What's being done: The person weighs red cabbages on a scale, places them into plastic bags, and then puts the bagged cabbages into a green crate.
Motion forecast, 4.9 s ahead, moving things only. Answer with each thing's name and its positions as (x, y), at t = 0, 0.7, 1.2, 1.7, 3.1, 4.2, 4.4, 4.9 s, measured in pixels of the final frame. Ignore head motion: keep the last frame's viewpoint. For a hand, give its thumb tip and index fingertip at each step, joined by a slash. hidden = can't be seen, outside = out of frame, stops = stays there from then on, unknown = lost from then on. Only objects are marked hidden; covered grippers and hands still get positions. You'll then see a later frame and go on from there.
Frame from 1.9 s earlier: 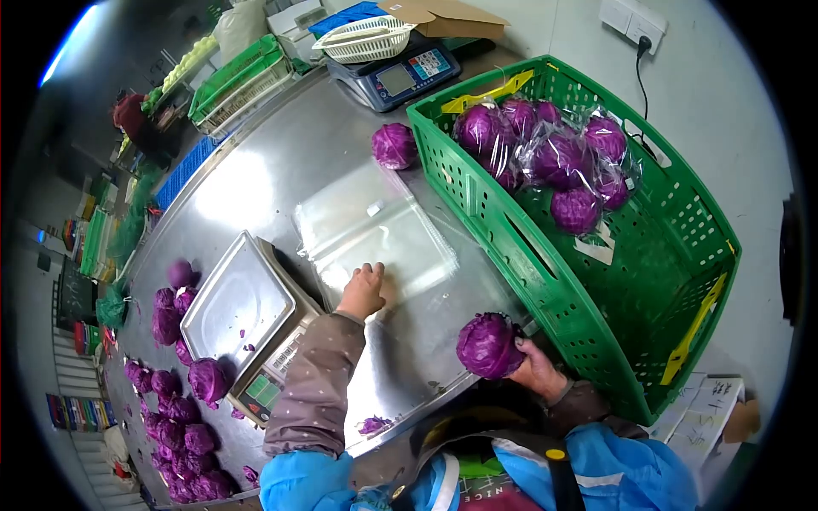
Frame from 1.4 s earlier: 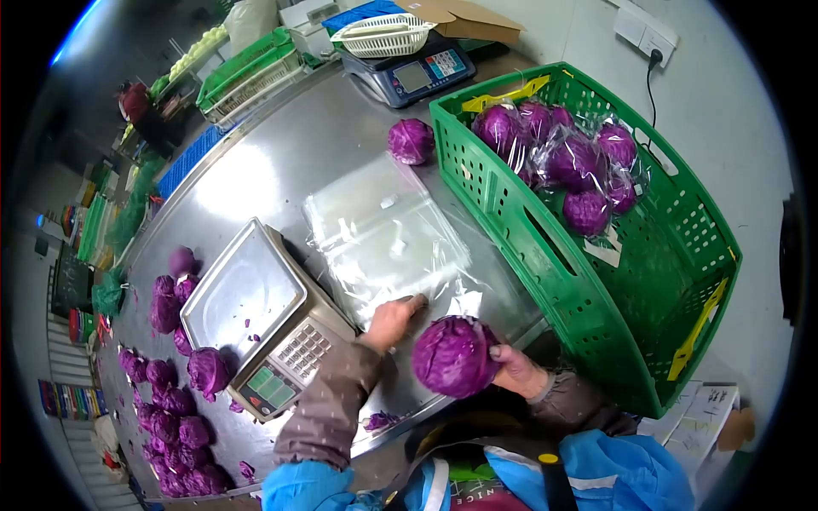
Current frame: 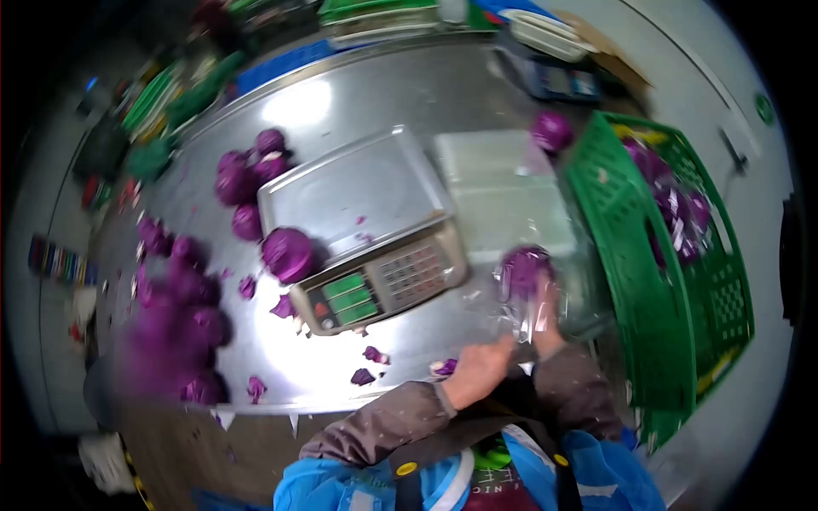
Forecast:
red cabbage: (525, 273) (525, 283) (525, 283) (525, 283) (527, 274) (500, 276) stops
red cabbage: (289, 254) (283, 256) (443, 397) (526, 334) (561, 276) (468, 326) stops
clear plastic bag: (527, 291) (505, 294) (520, 306) (533, 307) (538, 286) (478, 325) (481, 326) (494, 330)
left hand: (498, 357)/(504, 345) (494, 367)/(502, 344) (478, 342)/(474, 347) (505, 345)/(491, 356) (583, 359)/(578, 341) (453, 395)/(458, 398) (459, 398)/(460, 399) (441, 389)/(454, 365)
right hand: (537, 271)/(540, 272) (307, 277)/(261, 260) (467, 417)/(448, 348) (516, 353)/(549, 318) (565, 329)/(593, 300) (462, 413)/(462, 399) (480, 425)/(478, 411) (568, 362)/(562, 334)

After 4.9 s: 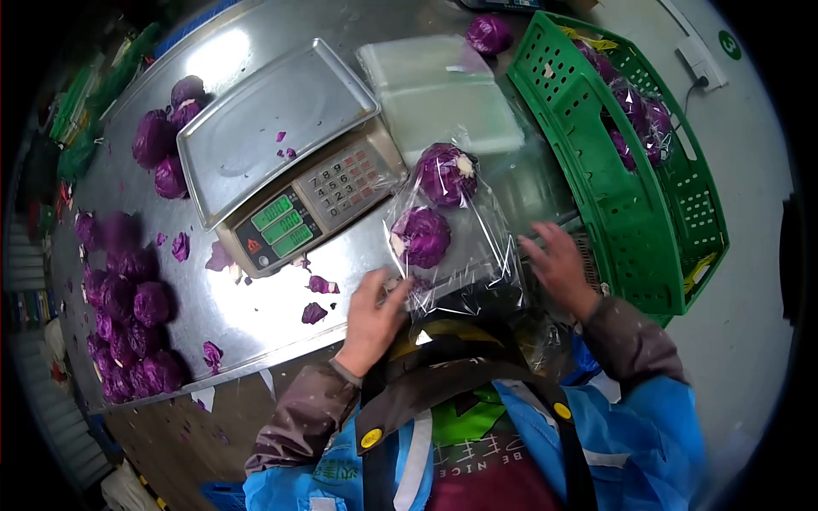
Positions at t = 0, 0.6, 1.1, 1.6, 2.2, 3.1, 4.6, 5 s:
red cabbage: (446, 175) (484, 289) (433, 232) (427, 231) (427, 230) (607, 155) hidden hidden
red cabbage: (422, 238) (411, 244) (393, 279) (384, 274) (396, 269) (619, 100) hidden hidden
clear plastic bag: (447, 233) (442, 231) (414, 261) (403, 257) (416, 252) (622, 125) hidden hidden
left hand: (399, 310)/(408, 277) (302, 165)/(324, 160) (347, 265)/(369, 295) (334, 258)/(361, 293) (393, 295)/(381, 241) (634, 82)/(609, 71) (145, 328)/(126, 332) (118, 294)/(94, 301)
right hand: (538, 263)/(526, 231) (511, 128)/(514, 141) (475, 232)/(483, 235) (415, 204)/(421, 186) (422, 203)/(412, 191) (645, 150)/(631, 144) (294, 231)/(294, 229) (215, 295)/(218, 290)

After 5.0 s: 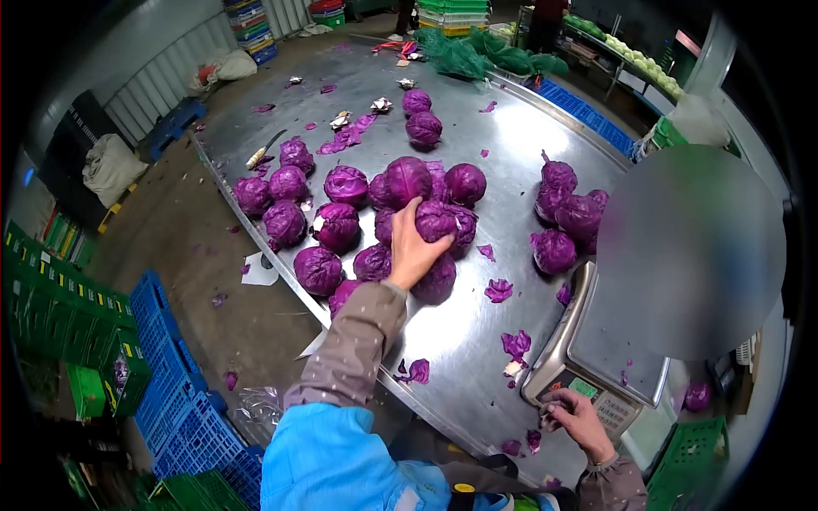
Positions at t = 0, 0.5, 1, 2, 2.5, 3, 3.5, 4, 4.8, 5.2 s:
red cabbage: (436, 222) (600, 359) (646, 368) (654, 352) stops
red cabbage: (408, 180) (408, 180) (404, 174) (612, 454) (625, 510) outside (649, 490) (629, 482) (628, 465) (626, 468)
clear plastic bag: hidden hidden hidden (645, 423) (645, 423) (649, 426) (654, 443) (646, 462) (629, 474) (629, 482)
left hand: (450, 241)/(422, 197) (509, 254)/(503, 201) (412, 168)/(386, 161) (583, 425)/(593, 405) (641, 452)/(645, 446) (645, 425)/(650, 423) (651, 465)/(650, 462) (629, 508)/(640, 507) outside/(598, 507) (606, 493)/(608, 487)
right hand: (551, 409)/(546, 401) (627, 365)/(612, 343) (652, 363)/(668, 349) (636, 466)/(617, 441) outside/(628, 500) outside (656, 505)/(652, 484) (635, 495)/(630, 483) (627, 467)/(635, 469) (611, 509)/(616, 499)

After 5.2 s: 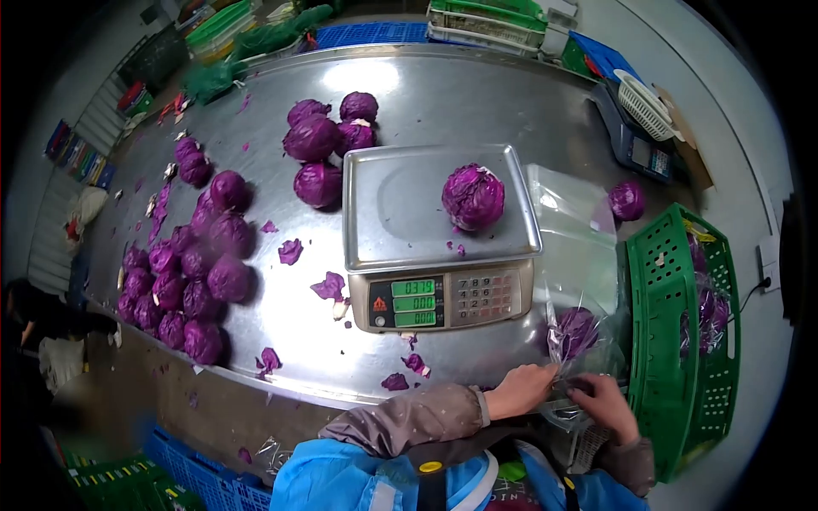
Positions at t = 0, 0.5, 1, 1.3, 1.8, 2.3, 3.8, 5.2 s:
red cabbage: (473, 197) (474, 195) (551, 421) (576, 377) (648, 357) (648, 337) (550, 354) (548, 363)
red cabbage: (574, 332) (574, 332) (574, 332) (574, 332) (604, 309) (606, 305) (587, 322) (563, 369)
clear plastic bag: (579, 351) (577, 349) (574, 347) (580, 359) (634, 348) (633, 339) (567, 361) (567, 371)
left hand: (549, 382)/(548, 372) (546, 386)/(536, 391) (546, 376)/(537, 379) (551, 370)/(526, 382) (680, 339)/(647, 360) (671, 343)/(641, 357) (505, 405)/(508, 416) (530, 318)/(518, 343)
right hand: (575, 394)/(578, 376) (468, 187)/(486, 175) (591, 418)/(565, 384) (593, 379)/(592, 368) (655, 358)/(638, 339) (658, 352)/(640, 331) (511, 427)/(518, 418) (646, 369)/(622, 378)

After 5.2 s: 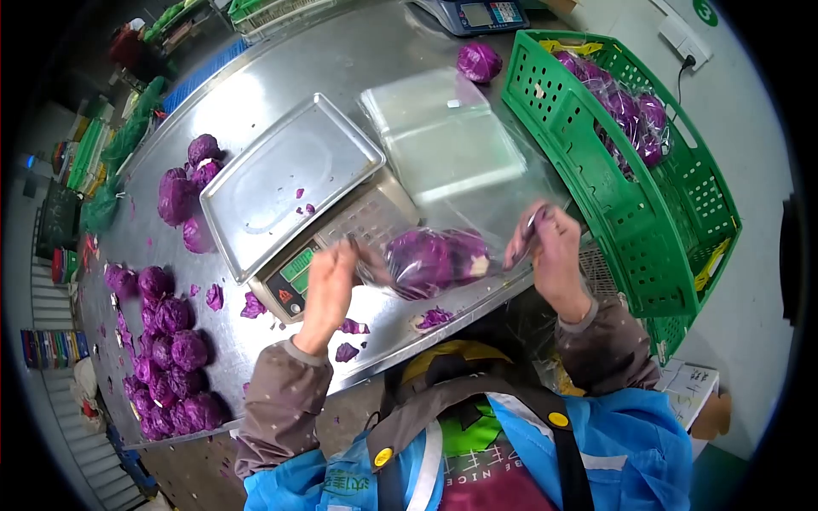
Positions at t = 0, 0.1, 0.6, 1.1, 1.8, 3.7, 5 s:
red cabbage: (419, 262) (413, 278) (419, 310) (422, 304) (675, 119) hidden hidden
red cabbage: (463, 257) (457, 247) (455, 260) (442, 259) (698, 167) hidden hidden
clear plastic bag: (441, 259) (438, 270) (437, 288) (436, 284) (676, 131) hidden hidden
red cabbage: (189, 349) (189, 349) (189, 349) hidden hidden (177, 361) (294, 172)
left hand: (346, 234)/(377, 261) (357, 267)/(382, 292) (379, 302)/(391, 325) (422, 325)/(403, 281) (664, 70)/(668, 97) (201, 355)/(164, 354) (182, 413)/(187, 397)
right hand: (546, 205)/(526, 231) (525, 237)/(508, 261) (467, 245)/(479, 250) (458, 242)/(443, 227) (715, 181)/(709, 156) (620, 79)/(622, 64) (294, 192)/(270, 158)

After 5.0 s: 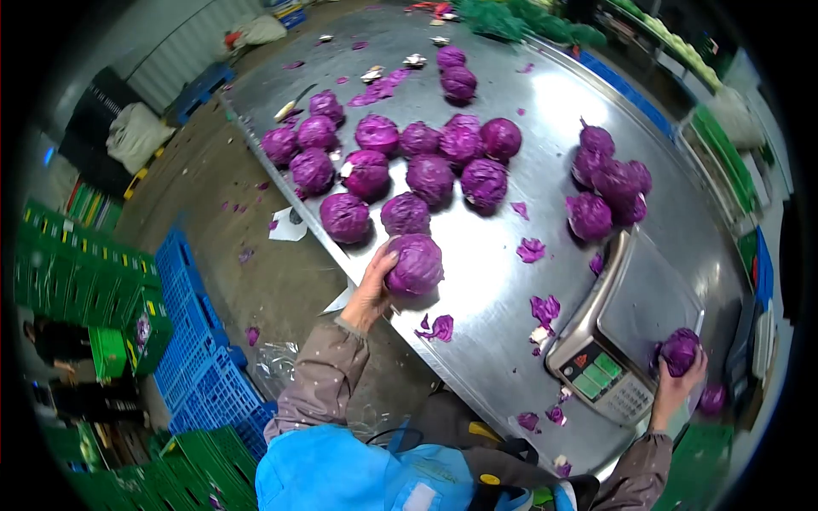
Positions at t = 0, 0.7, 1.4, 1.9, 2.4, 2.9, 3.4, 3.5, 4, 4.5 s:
red cabbage: (680, 353) (678, 357) (679, 357) (679, 440) outside (652, 495) (638, 492) (637, 489) (631, 473) (633, 469)
red cabbage: (413, 264) (647, 319) (638, 309) stops
clear plastic bag: hidden (663, 424) (663, 424) (663, 424) (667, 430) (670, 466) (663, 480) (657, 475) (633, 479) (638, 472)
left hand: (397, 252)/(403, 238) (642, 345)/(665, 291) (607, 282)/(606, 252) (668, 398)/(673, 391) (655, 417)/(664, 415) (663, 456)/(661, 457) (626, 478)/(651, 476) (621, 467)/(637, 454) (611, 496)/(607, 491) (608, 489)/(602, 486)
right hand: (671, 361)/(698, 346) (673, 413)/(697, 408) (675, 369)/(696, 361) (684, 455)/(686, 429) outside/(615, 509) (655, 509)/(660, 482) (642, 498)/(639, 489) (641, 494)/(637, 482) (626, 481)/(630, 482) (624, 498)/(634, 494)

